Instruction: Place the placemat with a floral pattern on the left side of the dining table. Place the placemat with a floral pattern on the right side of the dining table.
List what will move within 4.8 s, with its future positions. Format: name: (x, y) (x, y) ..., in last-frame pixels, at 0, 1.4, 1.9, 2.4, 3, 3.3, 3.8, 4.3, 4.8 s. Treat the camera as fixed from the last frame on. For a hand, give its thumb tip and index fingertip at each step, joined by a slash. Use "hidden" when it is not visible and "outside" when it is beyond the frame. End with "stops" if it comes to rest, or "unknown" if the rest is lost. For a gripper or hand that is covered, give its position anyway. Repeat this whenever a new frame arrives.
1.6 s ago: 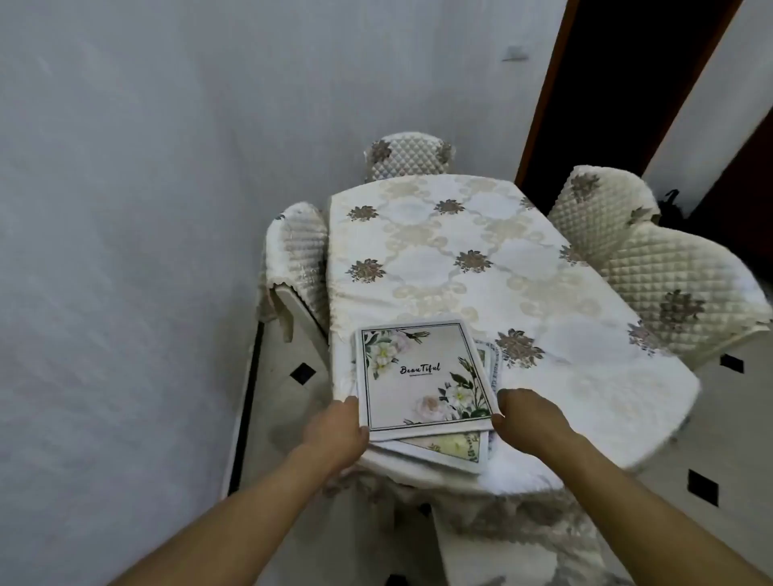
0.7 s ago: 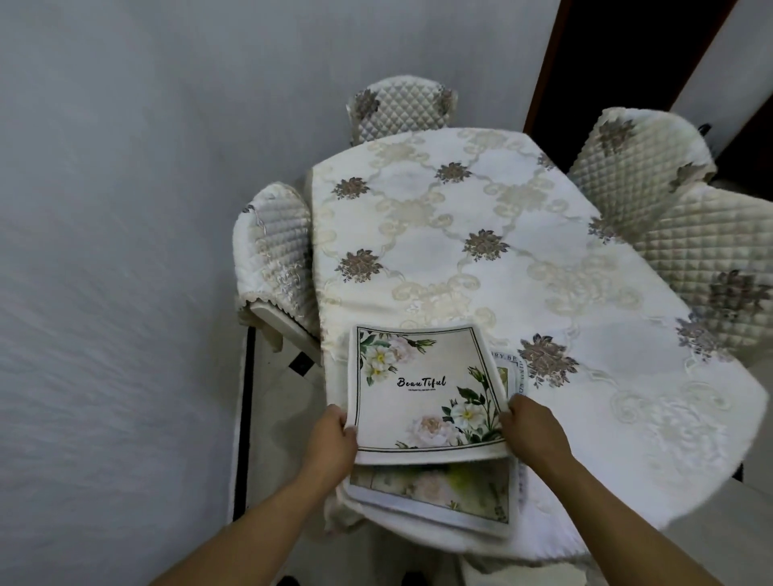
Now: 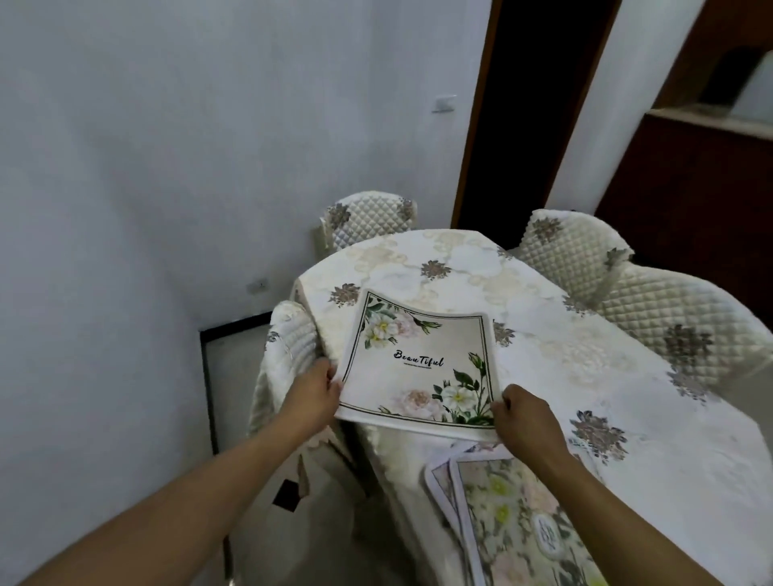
white placemat with corner roses and script lettering: (418, 365) (399, 340) (397, 355) stops
green placemat with yellow and pink flowers: (531, 526) (531, 526) (531, 526) (531, 526) (531, 526) (531, 526) (531, 526) (546, 541) (559, 536)
left hand: (336, 379)/(331, 384) (353, 309)/(350, 306) (350, 325)/(348, 322) (376, 318)/(383, 311) (437, 389)/(441, 375) (445, 404)/(446, 387) (444, 491)/(453, 465) (481, 558)/(469, 553) (495, 535)/(491, 531)
right hand: (497, 400)/(508, 417) (399, 374)/(392, 381) (393, 394)/(391, 400) (401, 410)/(415, 420) (516, 501)/(532, 497) (558, 509)/(569, 508) (624, 552)/(632, 551) (653, 583)/(654, 573) (664, 569)/(672, 578)

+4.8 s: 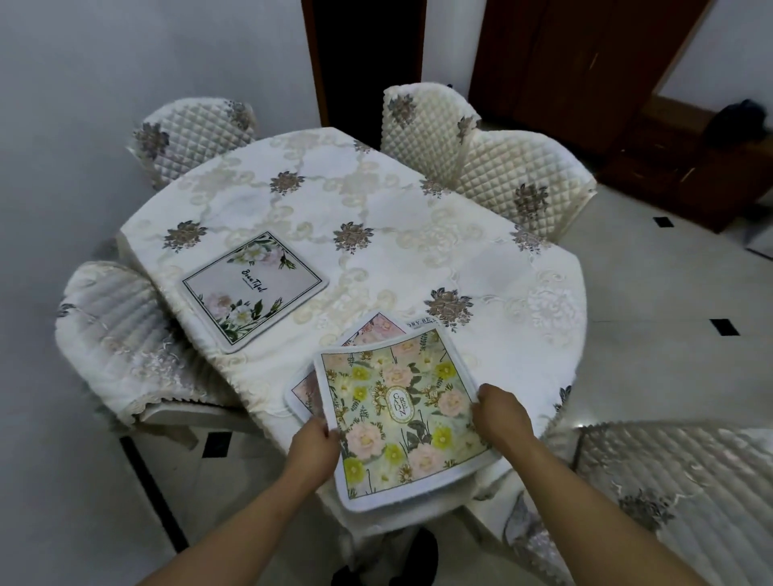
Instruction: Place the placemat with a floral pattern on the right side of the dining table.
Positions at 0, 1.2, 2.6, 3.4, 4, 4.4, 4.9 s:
green placemat with yellow and pink flowers: (401, 407) outside outside (655, 127) (536, 171) (496, 209) (475, 235)
left hand: (336, 429)/(336, 426) outside outside (650, 145)/(662, 148) (582, 196)/(590, 202) (545, 224)/(552, 228) (523, 244)/(528, 243)
right hand: (479, 404)/(483, 409) outside outside (684, 114)/(700, 111) (525, 126)/(530, 122) (472, 168)/(475, 163) (451, 201)/(453, 195)

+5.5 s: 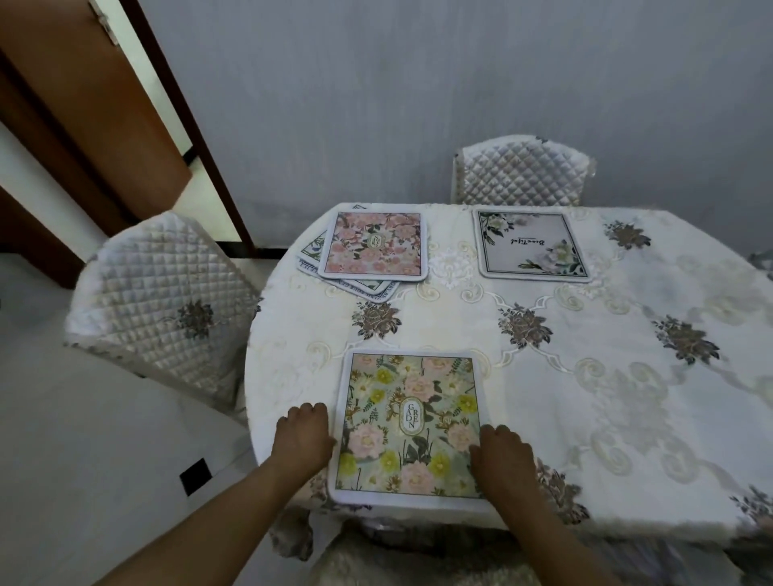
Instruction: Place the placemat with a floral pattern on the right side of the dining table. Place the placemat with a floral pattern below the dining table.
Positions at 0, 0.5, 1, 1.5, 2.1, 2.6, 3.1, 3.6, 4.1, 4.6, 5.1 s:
left hand: (334, 439)/(317, 424) (161, 412)/(155, 393) outside outside outside (92, 140)/(98, 137) (211, 110)/(216, 109) (308, 130)/(319, 130) (380, 177)/(393, 181) (413, 217)/(421, 224) (426, 207)/(426, 208)
right hand: (473, 445)/(482, 443) (310, 395)/(322, 378) (88, 381)/(109, 363) (37, 256)/(51, 252) (52, 189)/(68, 185) (146, 151)/(160, 151) (235, 134)/(246, 137) (287, 167)/(296, 173) (324, 208)/(330, 217) (342, 211)/(332, 220) (342, 209)/(342, 211)

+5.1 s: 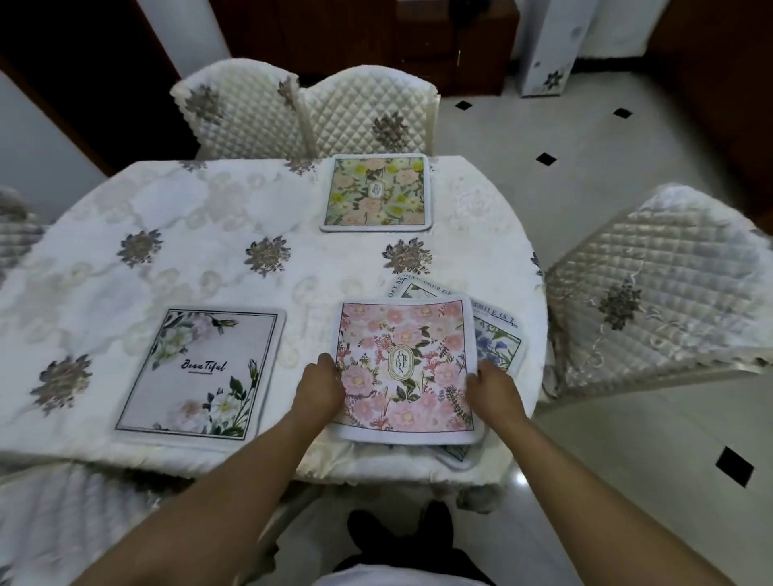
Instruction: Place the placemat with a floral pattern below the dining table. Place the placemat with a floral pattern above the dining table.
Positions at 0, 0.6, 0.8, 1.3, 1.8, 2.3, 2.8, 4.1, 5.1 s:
pink floral placemat: (402, 365) (255, 355) (174, 358) (51, 374) outside outside outside (66, 270) (73, 278)
left hand: (331, 380)/(332, 377) (163, 382)/(159, 381) (69, 383)/(64, 381) outside outside outside outside (56, 217)/(50, 213) outside
right hand: (473, 375)/(473, 379) (333, 348)/(334, 361) (251, 353)/(256, 370) (125, 349)/(127, 360) outside outside outside (8, 315)/(6, 320) outside

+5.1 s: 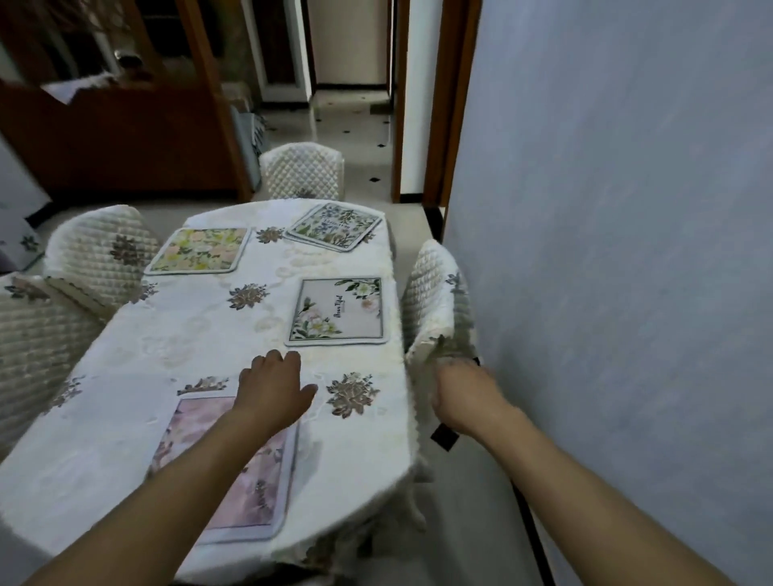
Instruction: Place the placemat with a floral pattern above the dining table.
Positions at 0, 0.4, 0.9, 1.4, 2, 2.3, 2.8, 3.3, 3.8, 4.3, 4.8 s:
left hand: (314, 383)/(293, 370) (381, 346)/(360, 339) (384, 267)/(367, 261) (364, 259)/(347, 259) (371, 234)/(358, 237) (364, 227)/(356, 230) (364, 209)/(357, 213) (356, 212)/(353, 215) (364, 204)/(362, 209) (363, 216)/(366, 223) (362, 211)/(363, 212)
right hand: (438, 388)/(439, 378) (496, 345)/(495, 334) (469, 251)/(473, 250) (411, 226)/(414, 223) (394, 195)/(393, 195) (375, 193)/(375, 194) (354, 178)/(354, 177) (325, 188)/(325, 185) (320, 189)/(316, 192) (312, 209)/(308, 212) (313, 208)/(312, 208)

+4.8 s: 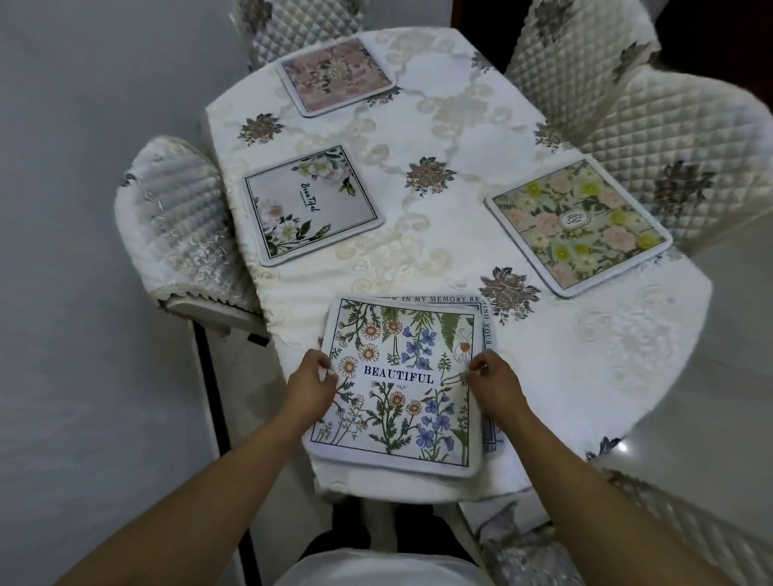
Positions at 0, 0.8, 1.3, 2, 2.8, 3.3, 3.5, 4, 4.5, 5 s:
wildflower placemat printed BEAUTIFUL: (399, 379) (571, 444) outside outside outside outside outside outside outside outside
left hand: (331, 373)/(329, 369) (463, 384)/(460, 389) outside outside outside outside outside outside outside outside
right hand: (469, 374)/(470, 371) (752, 538)/(746, 537) outside outside outside outside outside outside outside outside

